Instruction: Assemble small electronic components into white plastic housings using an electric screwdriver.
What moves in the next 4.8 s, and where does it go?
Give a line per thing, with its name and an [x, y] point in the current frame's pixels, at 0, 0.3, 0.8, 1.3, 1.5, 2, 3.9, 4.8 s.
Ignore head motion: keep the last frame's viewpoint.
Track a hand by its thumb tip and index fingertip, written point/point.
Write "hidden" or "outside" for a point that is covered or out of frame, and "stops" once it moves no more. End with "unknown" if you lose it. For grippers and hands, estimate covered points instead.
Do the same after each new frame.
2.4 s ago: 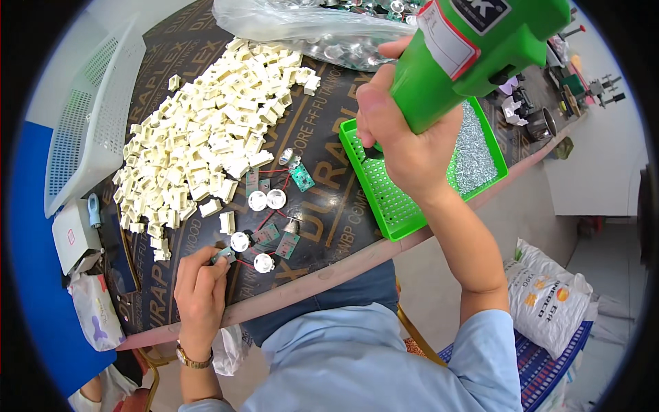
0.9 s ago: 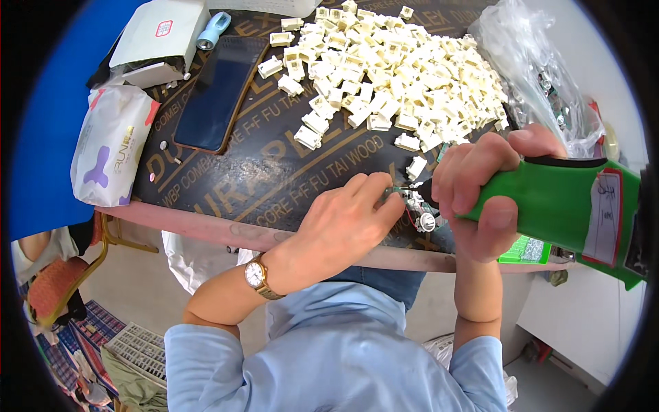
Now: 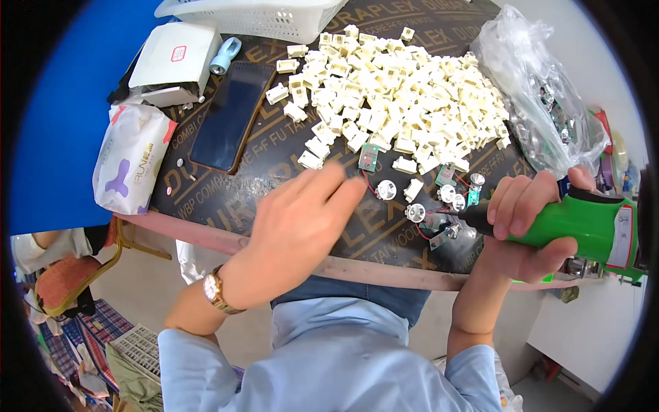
green electric screwdriver: [571, 227] [576, 224] [564, 235] [562, 230] [561, 230] [560, 225] [560, 239] [509, 210]
green circuit board with wired LED reflector: [369, 158] [369, 158] [369, 158] [369, 158] [369, 158] [369, 158] [379, 189] [383, 210]
left hand: [343, 206]/[351, 185] [367, 179]/[362, 164] [359, 198]/[374, 159] [365, 195]/[375, 156] [366, 188]/[377, 153] [363, 197]/[373, 158] [367, 219]/[376, 205] [368, 246]/[370, 225]
right hand: [580, 272]/[574, 150] [571, 272]/[568, 151] [562, 295]/[569, 158] [561, 282]/[567, 153] [558, 281]/[565, 152] [557, 280]/[563, 148] [570, 304]/[571, 168] [502, 262]/[493, 99]

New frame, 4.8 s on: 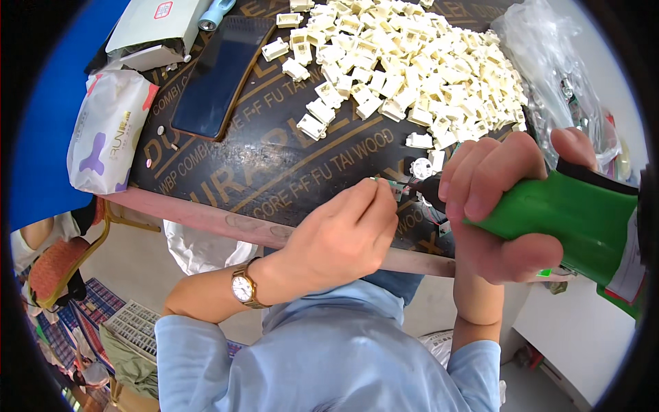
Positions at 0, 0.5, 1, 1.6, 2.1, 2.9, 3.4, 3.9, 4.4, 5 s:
green electric screwdriver: [561, 218] [555, 215] [569, 216] [594, 284] [594, 271] [585, 269] [580, 266] [580, 263] [579, 265] [596, 268]
green circuit board with wired LED reflector: [392, 186] [395, 187] [399, 185] [395, 194] [395, 194] [395, 194] [395, 194] [395, 194] [395, 194] [363, 182]
left hand: [373, 226]/[378, 203] [376, 226]/[380, 206] [373, 224]/[378, 210] [326, 211]/[334, 161] [355, 214]/[390, 201] [442, 261]/[455, 214] [426, 264]/[424, 264] [419, 258]/[439, 233] [351, 224]/[357, 180] [330, 209]/[350, 196]
right hand: [554, 282]/[546, 86] [534, 265]/[528, 85] [541, 297]/[548, 92] [599, 296]/[610, 243] [599, 291]/[609, 233] [596, 288]/[604, 227] [593, 288]/[601, 227] [596, 284]/[600, 224] [591, 284]/[599, 225] [596, 279]/[603, 220]

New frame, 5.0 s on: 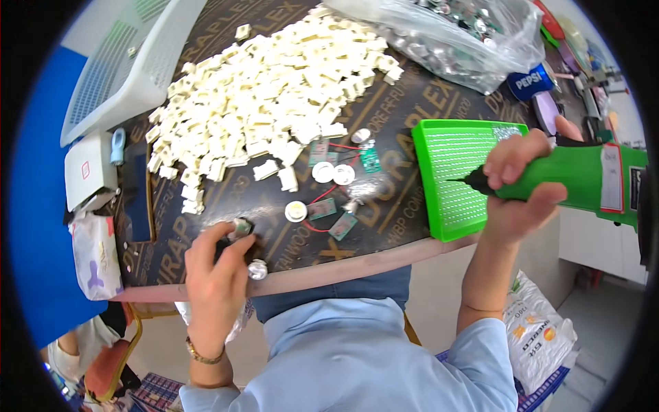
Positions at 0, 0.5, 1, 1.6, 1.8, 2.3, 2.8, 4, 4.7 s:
green electric screwdriver: [566, 177] [559, 126] [556, 124] [553, 122] [589, 138] [329, 133] [386, 39] [403, 139] outside
green circuit board with wired LED reflector: [241, 228] [250, 226] [270, 224] [281, 220] [277, 222] [269, 227] hidden hidden [274, 224]
left hand: [242, 256]/[244, 241] [236, 243]/[232, 232] [257, 240]/[257, 232] [264, 230]/[273, 214] [271, 221]/[288, 204] [264, 254]/[264, 239] [275, 203]/[291, 172] [318, 218]/[316, 206] [283, 183]/[277, 132]
right hand: [565, 199]/[548, 102] [508, 136]/[506, 71] [493, 138]/[497, 70] [506, 143]/[502, 64] [592, 159]/[546, 45] [300, 354]/[285, 32] [332, 150]/outside [569, 129]/[493, 105] outside

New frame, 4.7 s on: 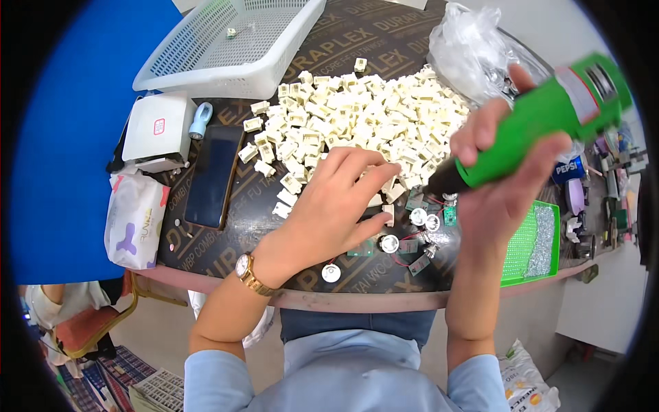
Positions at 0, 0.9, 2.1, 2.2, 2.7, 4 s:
green electric screwdriver: [535, 124] [521, 170] [509, 172] [509, 173] [509, 170] [451, 237]
left hand: [382, 215]/[397, 172] [380, 211]/[383, 202] [360, 184]/[372, 155] [359, 184]/[372, 156] [358, 181]/[368, 148] [354, 274]/[361, 253]
right hand: [576, 150]/[499, 65] [597, 222]/[516, 81] [602, 248]/[524, 93] [602, 249]/[525, 94] [601, 263]/[529, 103] [519, 383]/[431, 193]

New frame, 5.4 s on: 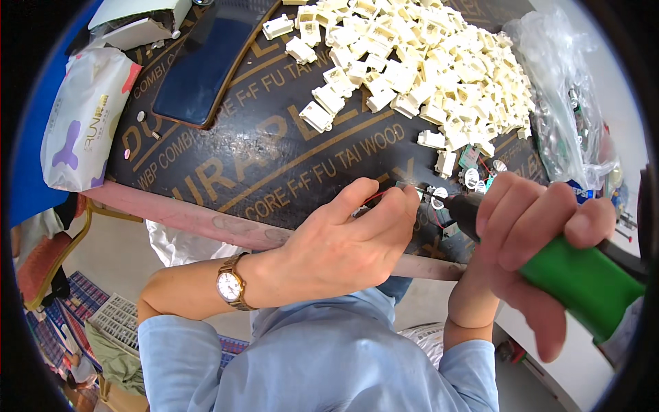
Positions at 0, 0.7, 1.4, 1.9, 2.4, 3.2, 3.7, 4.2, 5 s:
green electric screwdriver: [571, 276] [595, 264] [606, 231] [604, 237] [598, 214] [588, 209] [583, 198] [593, 224] [580, 237]
green circuit board with wired LED reflector: [410, 191] [392, 120] [392, 120] [409, 149] [421, 171] [414, 169] [413, 165] [399, 79] outside
green circuit board with wired LED reflector: [452, 230] [452, 230] [458, 266] [501, 219] stops
left hand: [385, 231]/[392, 212] [345, 179]/[363, 160] [426, 290]/[434, 272] [389, 151]/[408, 140] [394, 181]/[417, 173] [395, 187]/[420, 176] [395, 186]/[416, 174] [372, 134]/[403, 117] [440, 102]/[448, 90]
right hand: [530, 386]/[580, 220] [569, 362]/[638, 215] [614, 309]/[629, 171] [611, 315]/[627, 186] [622, 307]/[587, 105] [575, 326]/[582, 98] [589, 315]/[569, 96] [609, 291]/[600, 159] [555, 234]/[586, 229]

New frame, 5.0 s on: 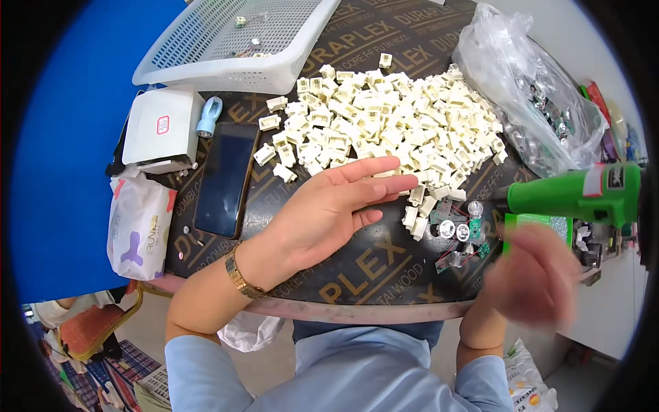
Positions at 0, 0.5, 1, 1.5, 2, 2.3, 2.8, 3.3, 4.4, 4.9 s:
left hand: [381, 185]/[398, 162] [360, 170]/[396, 174] [353, 166]/[394, 175] [355, 169]/[392, 169] [382, 203]/[386, 160] [362, 189]/[375, 154] [359, 184]/[381, 167] [359, 182]/[382, 167] [385, 223]/[387, 164] [385, 224]/[385, 159]
right hand: [508, 258]/[537, 242] [408, 216]/[409, 193] [403, 217]/[406, 200] [402, 216]/[407, 203] [404, 213]/[409, 206] [417, 212]/[411, 191] [418, 216]/[408, 199] [415, 217]/[410, 203] [407, 222]/[404, 207] [401, 221]/[394, 204]

